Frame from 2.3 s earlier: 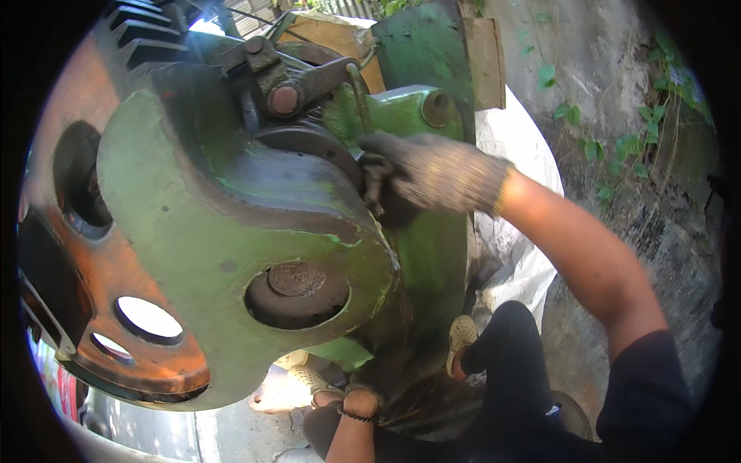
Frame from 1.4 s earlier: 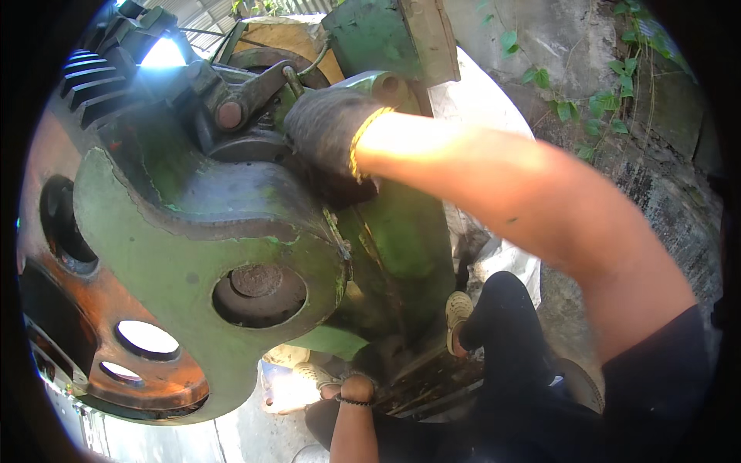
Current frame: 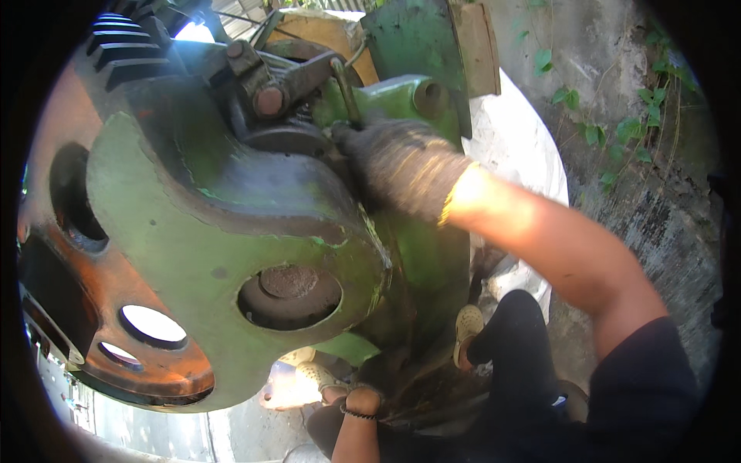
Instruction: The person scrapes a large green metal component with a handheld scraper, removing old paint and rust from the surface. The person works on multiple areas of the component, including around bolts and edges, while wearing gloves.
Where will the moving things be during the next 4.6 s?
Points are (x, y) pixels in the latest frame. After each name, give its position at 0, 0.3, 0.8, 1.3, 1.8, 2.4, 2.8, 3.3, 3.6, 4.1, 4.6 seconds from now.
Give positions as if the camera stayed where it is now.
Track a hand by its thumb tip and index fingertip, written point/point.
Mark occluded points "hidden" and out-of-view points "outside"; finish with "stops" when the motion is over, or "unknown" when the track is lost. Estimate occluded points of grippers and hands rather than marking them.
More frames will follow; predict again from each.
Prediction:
dark greasy rag: (361, 185) (386, 185) (396, 191) (386, 176) (436, 255) (373, 169) (391, 170) (397, 171) (392, 179) (396, 155) (373, 135)
left hand: (414, 368)/(407, 360) (423, 372)/(412, 361) (416, 363)/(411, 355) (404, 372)/(396, 357) (397, 374)/(394, 364) (414, 369)/(409, 354) (418, 368)/(410, 353) (417, 370)/(414, 366) (415, 361)/(415, 352) (420, 364)/(427, 359) (417, 365)/(415, 359)
right hand: (350, 178)/(333, 139) (357, 176)/(341, 144) (385, 196)/(376, 185) (388, 177)/(383, 166) (475, 255)/(437, 220) (388, 167)/(364, 165) (390, 163)/(363, 164) (380, 158)/(354, 159) (388, 162)/(347, 156) (415, 150)/(369, 126) (373, 178)/(343, 151)

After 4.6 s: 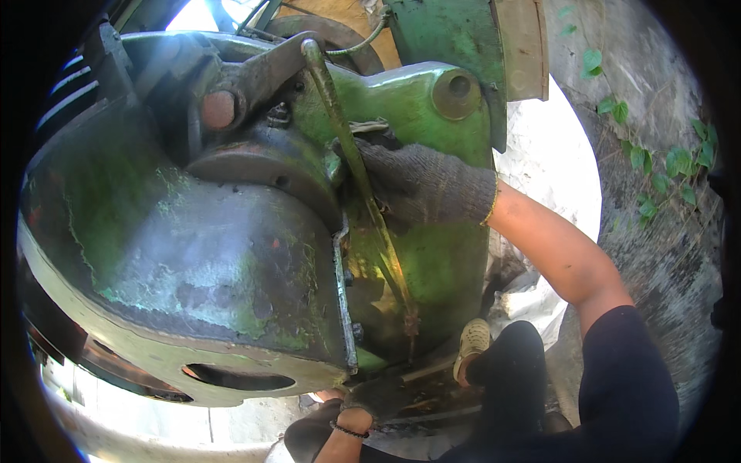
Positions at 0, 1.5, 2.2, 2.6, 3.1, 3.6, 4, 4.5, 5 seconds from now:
dark greasy rag: (373, 141) (392, 194) (404, 171) (416, 183) (374, 187) (385, 211) (368, 212) (369, 210) (423, 181)
left hand: (407, 390)/(408, 381) (410, 397)/(403, 378) (408, 402)/(407, 390) (403, 406)/(396, 391) (413, 407)/(408, 388) (411, 408)/(403, 386) (409, 409)/(402, 388) stops
right hand: (371, 197)/(332, 162) (420, 226)/(395, 177) (413, 197)/(380, 172) (445, 185)/(401, 165) (389, 187)/(371, 168) (399, 205)/(370, 185) (385, 195)/(360, 174) (390, 196)/(363, 176) (439, 184)/(416, 146)

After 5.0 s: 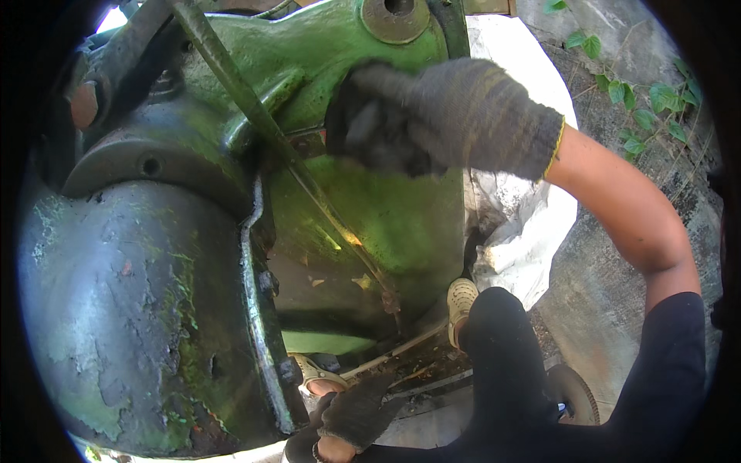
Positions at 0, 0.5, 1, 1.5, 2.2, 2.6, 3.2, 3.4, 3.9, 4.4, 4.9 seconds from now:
dark greasy rag: (370, 130) (360, 118) (355, 177) (331, 193) (354, 185) (313, 185) (329, 155) (354, 146) (368, 118) (401, 200) (433, 281)
right hand: (392, 130)/(355, 87) (391, 113)/(350, 80) (379, 152)/(332, 126) (324, 170)/(287, 167) (357, 159)/(307, 148) (325, 159)/(275, 140) (337, 144)/(307, 124) (366, 150)/(337, 129) (387, 120)/(372, 78) (418, 212)/(407, 171) (435, 289)/(421, 263)

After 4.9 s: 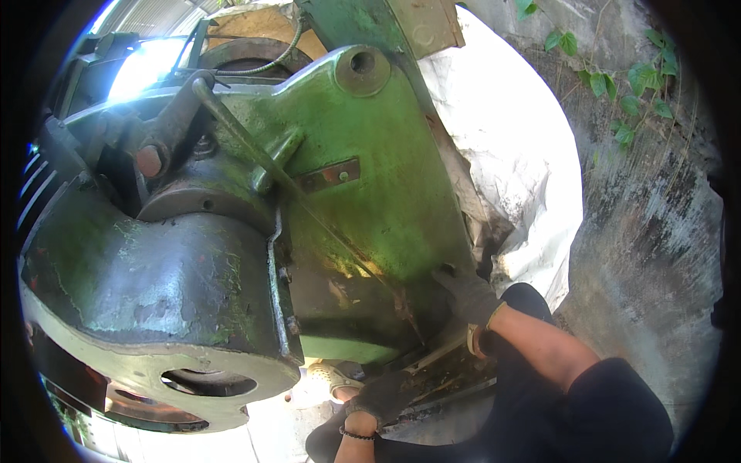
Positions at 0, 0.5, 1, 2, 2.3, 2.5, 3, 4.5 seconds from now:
dark greasy rag: (446, 284) (415, 344) (417, 357) (316, 147) (308, 134) (313, 145) (309, 139) (320, 159)
left hand: (419, 383)/(406, 366) (412, 367)/(420, 348) (405, 365)/(406, 335) (405, 376)/(400, 355) (391, 376)/(385, 359) (394, 373)/(385, 355) (396, 384)/(386, 363) (404, 383)/(403, 365)
right hand: (447, 291)/(434, 268) (423, 354)/(407, 332) (422, 351)/(402, 335) (279, 176)/(287, 140) (294, 176)/(276, 168) (304, 174)/(287, 170) (292, 163)/(286, 156) (302, 186)/(290, 157)

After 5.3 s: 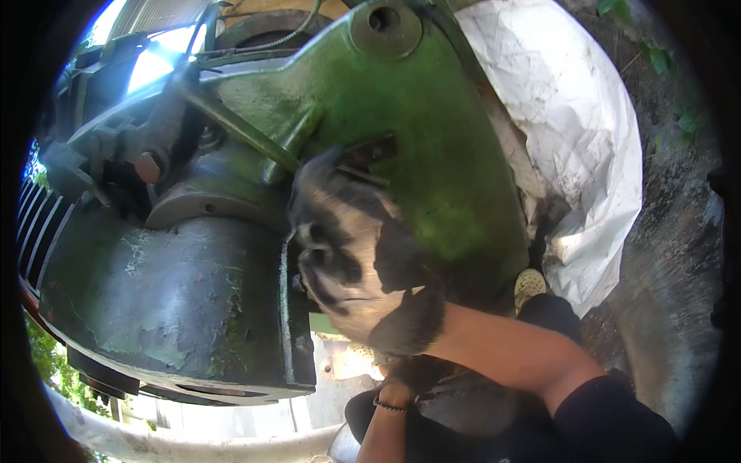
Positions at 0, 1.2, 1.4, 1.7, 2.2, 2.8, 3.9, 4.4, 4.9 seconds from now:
dark greasy rag: (322, 237) (296, 220) (299, 212) (328, 197) (303, 222) (306, 242) (327, 215) (281, 224) (259, 172)
left hand: (449, 359)/(440, 330) (442, 366)/(442, 345) (440, 367)/(438, 346) (445, 367)/(442, 342) (440, 367)/(432, 360) (434, 376)/(422, 359) (441, 367)/(427, 354) (434, 371)/(428, 355) (430, 369)/(430, 361)
right hand: (323, 237)/(313, 193) (316, 224)/(294, 183) (325, 219)/(281, 154) (340, 217)/(306, 142) (328, 244)/(280, 179) (327, 245)/(281, 185) (342, 246)/(300, 165) (305, 234)/(276, 192) (300, 179)/(249, 114)

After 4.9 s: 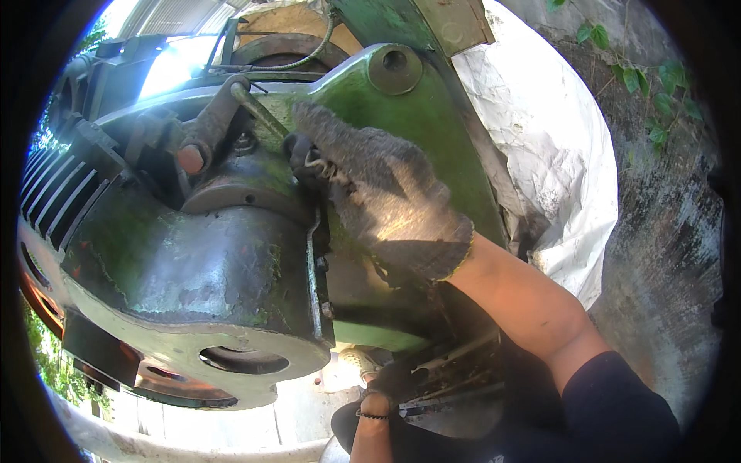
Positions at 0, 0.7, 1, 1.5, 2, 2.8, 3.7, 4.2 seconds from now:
dark greasy rag: (308, 162) (328, 161) (307, 190) (340, 223) (312, 205) (359, 237) (319, 249) (356, 357)
right hand: (339, 172)/(307, 115) (336, 164)/(330, 127) (298, 193)/(283, 156) (352, 225)/(317, 182) (316, 211)/(286, 185) (366, 238)/(341, 204) (336, 247)/(297, 199) (367, 353)/(332, 319)

